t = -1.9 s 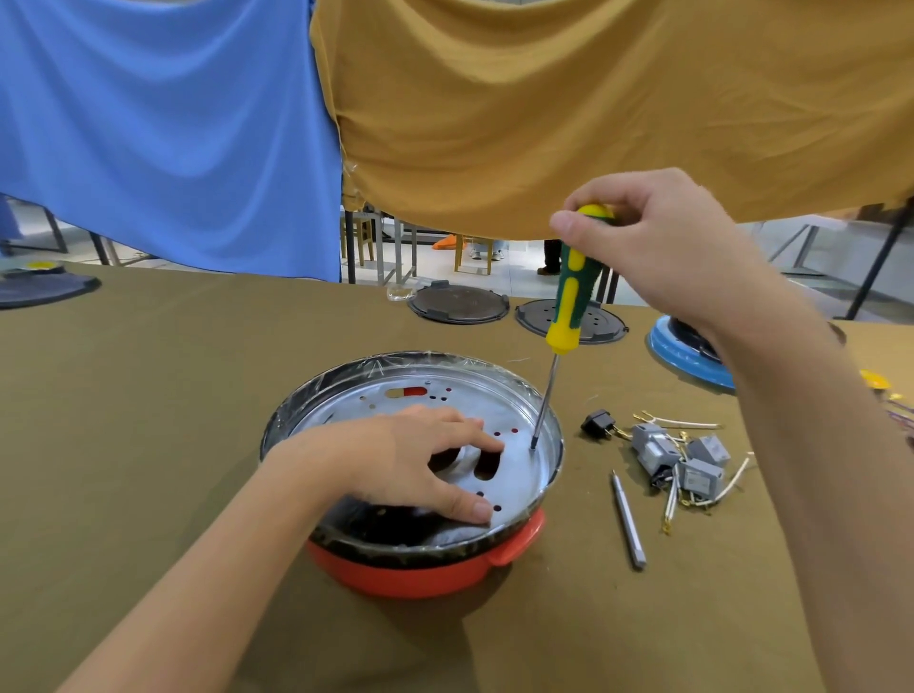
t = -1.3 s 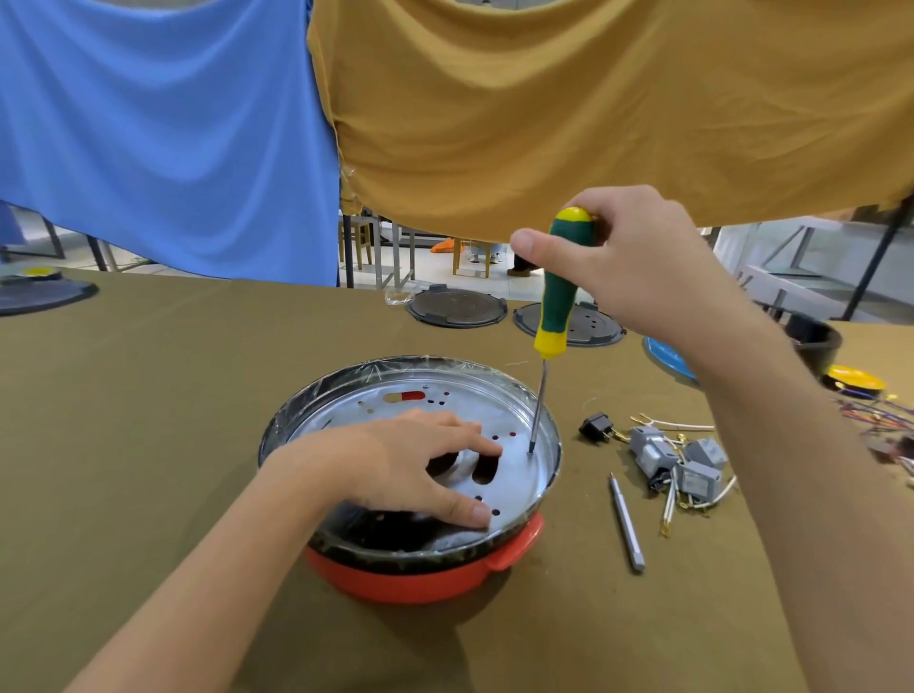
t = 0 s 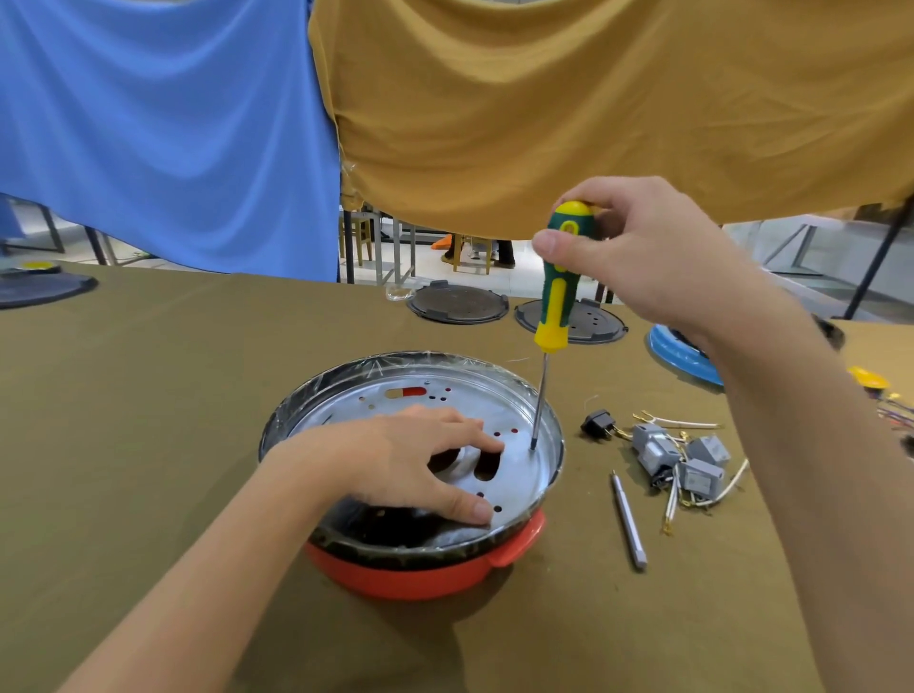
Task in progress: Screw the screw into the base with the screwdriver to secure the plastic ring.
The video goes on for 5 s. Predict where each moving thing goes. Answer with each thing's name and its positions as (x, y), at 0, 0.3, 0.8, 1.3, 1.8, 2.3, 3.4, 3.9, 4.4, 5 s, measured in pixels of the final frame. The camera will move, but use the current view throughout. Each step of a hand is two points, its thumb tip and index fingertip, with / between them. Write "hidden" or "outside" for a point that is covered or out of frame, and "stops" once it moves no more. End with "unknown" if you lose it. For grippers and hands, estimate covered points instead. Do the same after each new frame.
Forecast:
green and yellow screwdriver: (554, 314) (552, 314) (550, 315) (546, 316) (547, 315) (550, 314) (509, 281) (528, 273) (528, 290) (513, 299)
round metal base with red plastic ring: (413, 469) (412, 469) (412, 469) (412, 469) (413, 468) (413, 469) (407, 489) (410, 509) (416, 514) (419, 515)
left hand: (496, 516)/(510, 442) (495, 516)/(509, 442) (492, 516)/(508, 441) (493, 516)/(508, 441) (496, 516)/(508, 442) (496, 516)/(508, 440) (326, 370)/(379, 352) (349, 376)/(400, 357) (362, 396)/(400, 368) (362, 399)/(397, 368)
right hand: (529, 230)/(545, 239) (530, 229)/(534, 230) (525, 230)/(539, 240) (520, 232)/(530, 241) (510, 232)/(544, 238) (520, 233)/(549, 232) (546, 221)/(537, 203) (565, 199)/(557, 189) (551, 215)/(543, 207) (534, 231)/(518, 205)

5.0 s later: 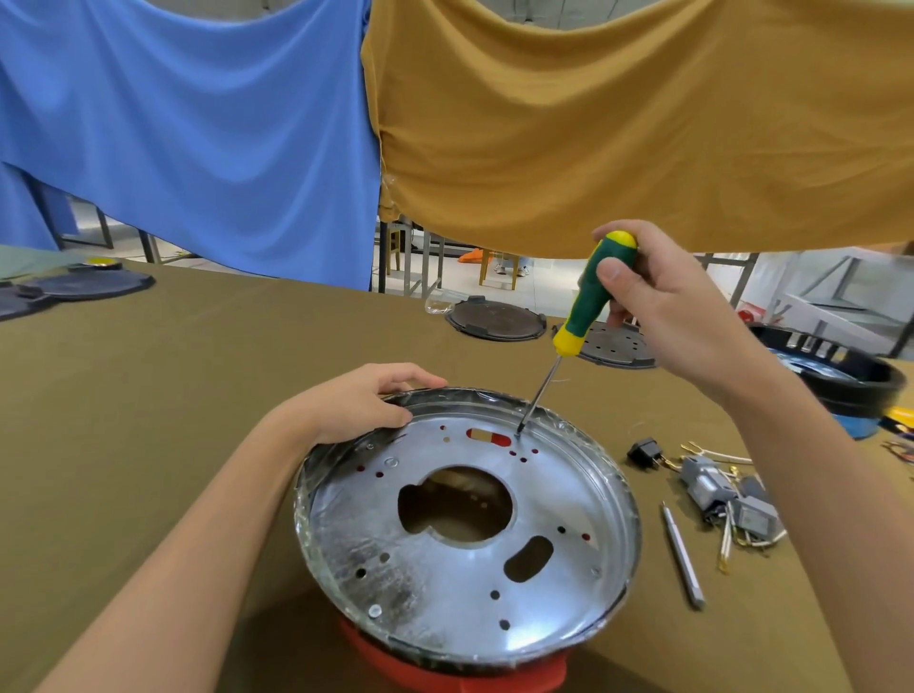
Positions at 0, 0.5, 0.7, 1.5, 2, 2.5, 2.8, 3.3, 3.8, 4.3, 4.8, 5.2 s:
green and yellow screwdriver: (577, 324) (538, 322) (537, 322) (527, 320) (538, 321) (526, 311) (585, 298) (638, 485) (629, 478) (618, 469) hidden hidden
round metal base with red plastic ring: (466, 532) (469, 530) (470, 531) (470, 529) (470, 530) (467, 528) (466, 529) (451, 491) (492, 398) (512, 344) (512, 407) (494, 408)
left hand: (413, 411)/(451, 383) (413, 411)/(450, 381) (414, 410)/(450, 382) (409, 412)/(452, 382) (409, 412)/(452, 379) (408, 412)/(451, 379) (408, 413)/(448, 381) (396, 376)/(418, 357) (378, 320)/(386, 291) (379, 324)/(374, 339) (384, 373)/(400, 365) (376, 340)/(392, 354)
right hand: (604, 259)/(588, 233) (520, 237)/(533, 232) (521, 241)/(527, 222) (498, 245)/(514, 230) (527, 244)/(546, 229) (508, 235)/(520, 220) (618, 239)/(639, 232) (602, 485)/(627, 480) (593, 433)/(582, 402) (625, 419)/(654, 343) (628, 463)/(636, 362) (614, 460)/(604, 378)

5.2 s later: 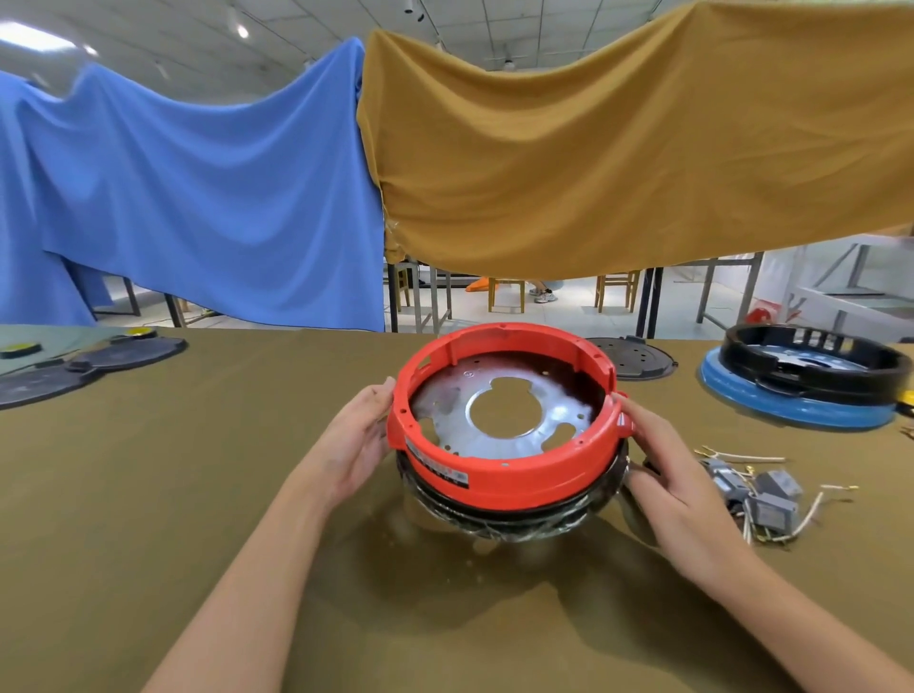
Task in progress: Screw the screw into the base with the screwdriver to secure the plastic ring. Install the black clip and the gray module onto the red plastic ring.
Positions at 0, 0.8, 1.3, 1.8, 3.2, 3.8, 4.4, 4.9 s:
round metal base with red plastic ring: (508, 430) (495, 502) (502, 510) (508, 526) (472, 514) (482, 535) (503, 571) (512, 583)
black socket clip: (657, 460) (657, 460) hidden hidden (600, 418) (607, 414) (609, 408) (562, 408)
left hand: (396, 379)/(411, 390) (404, 423)/(412, 444) (434, 425)/(446, 416) (428, 433)/(453, 425) (396, 431)/(429, 400) (422, 441)/(448, 419) (441, 453)/(432, 467) (479, 454)/(484, 456)
right hand: (625, 468)/(604, 393) (604, 441)/(577, 451) (612, 440)/(596, 424) (612, 473)/(589, 425) (606, 428)/(592, 407) (621, 415)/(599, 406) (625, 399)/(597, 405) (574, 401)/(559, 396)

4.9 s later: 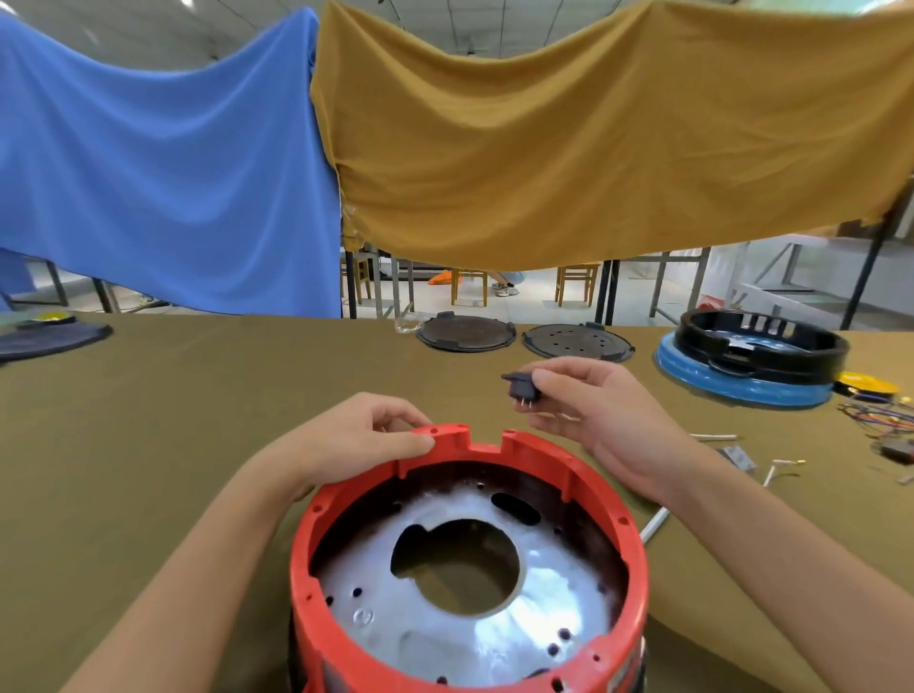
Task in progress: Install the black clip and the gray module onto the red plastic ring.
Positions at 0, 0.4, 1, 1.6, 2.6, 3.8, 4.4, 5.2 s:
round metal base with red plastic ring: (468, 574) (470, 577) (468, 578) (468, 578) (471, 580) (479, 570) (486, 573) (486, 578)
black socket clip: (523, 387) (476, 392) (478, 394) (480, 402) (483, 422) (469, 405) (462, 390) (472, 424)
left hand: (433, 438)/(440, 440) (455, 420)/(469, 394) (466, 415)/(477, 382) (458, 423)/(479, 383) (443, 432)/(458, 434) (449, 393)/(460, 396) (444, 429)/(453, 414) (437, 439)/(460, 421)
right hand: (535, 378)/(519, 374) (489, 408)/(482, 371) (480, 407)/(470, 377) (476, 425)/(477, 397) (482, 398)/(478, 418) (470, 394)/(459, 407) (461, 377)/(455, 392) (461, 404)/(471, 419)

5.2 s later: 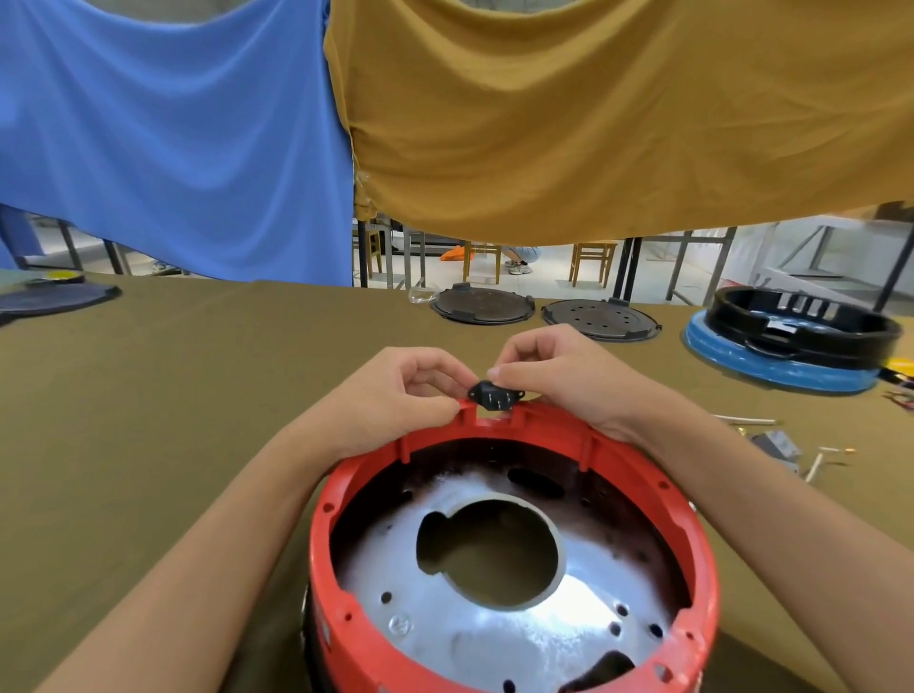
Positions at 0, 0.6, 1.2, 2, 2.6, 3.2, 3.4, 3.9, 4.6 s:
black socket clip: (496, 396) (496, 408) (496, 412) stops
left hand: (458, 410)/(483, 391) (459, 408)/(490, 393) (457, 410)/(498, 403) (505, 405)/(507, 402) (507, 414)/(501, 410) (514, 407)/(496, 410) (519, 405)/(498, 416) (483, 410)/(496, 419) (463, 419)/(490, 414)
right hand: (484, 374)/(494, 390) (487, 388)/(494, 400) (485, 391)/(486, 406) (510, 387)/(489, 394) (507, 371)/(487, 392) (508, 375)/(494, 392) (498, 379)/(483, 394) (471, 397)/(493, 412) (469, 394)/(487, 414)

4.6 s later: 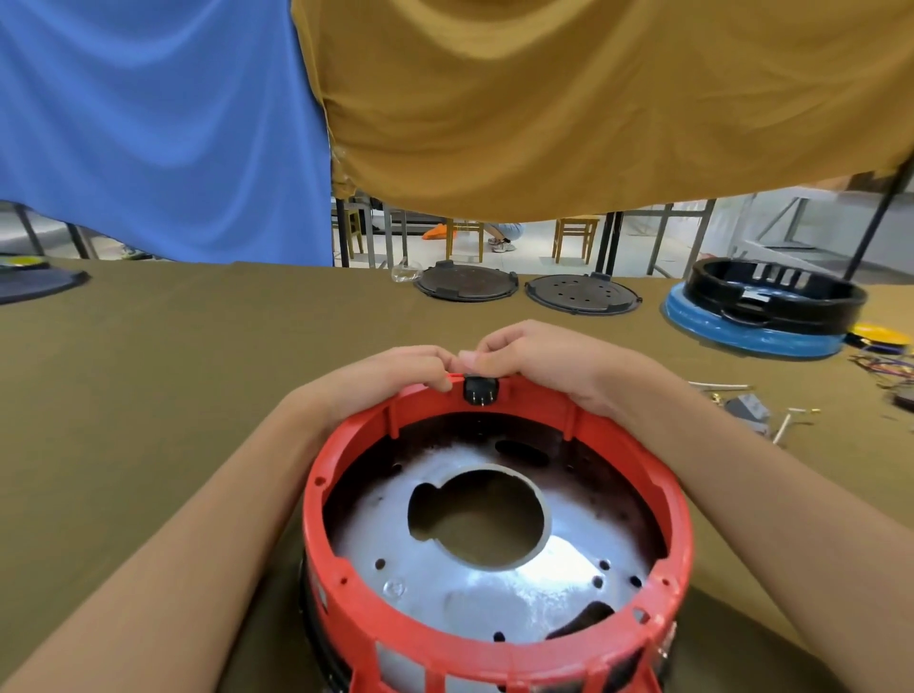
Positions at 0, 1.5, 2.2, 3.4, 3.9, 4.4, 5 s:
round metal base with red plastic ring: (494, 534) (453, 464) (448, 430) (472, 427) (469, 417) (466, 408) (461, 401)
black socket clip: (480, 389) (475, 327) stops
gray switch module: hidden hidden hidden (577, 347) (571, 350) (565, 355) (575, 391)
left hand: (449, 392)/(476, 386) (382, 365)/(396, 338) (374, 351)/(381, 327) (549, 462)/(531, 441) (539, 441)/(518, 440) (538, 422)/(486, 428) (520, 413)/(454, 419)
right hand: (455, 367)/(473, 386) (575, 380)/(555, 357) (678, 380)/(700, 382) (586, 370)/(571, 317) (578, 377)/(574, 326) (574, 386)/(555, 342) (589, 418)/(564, 376)

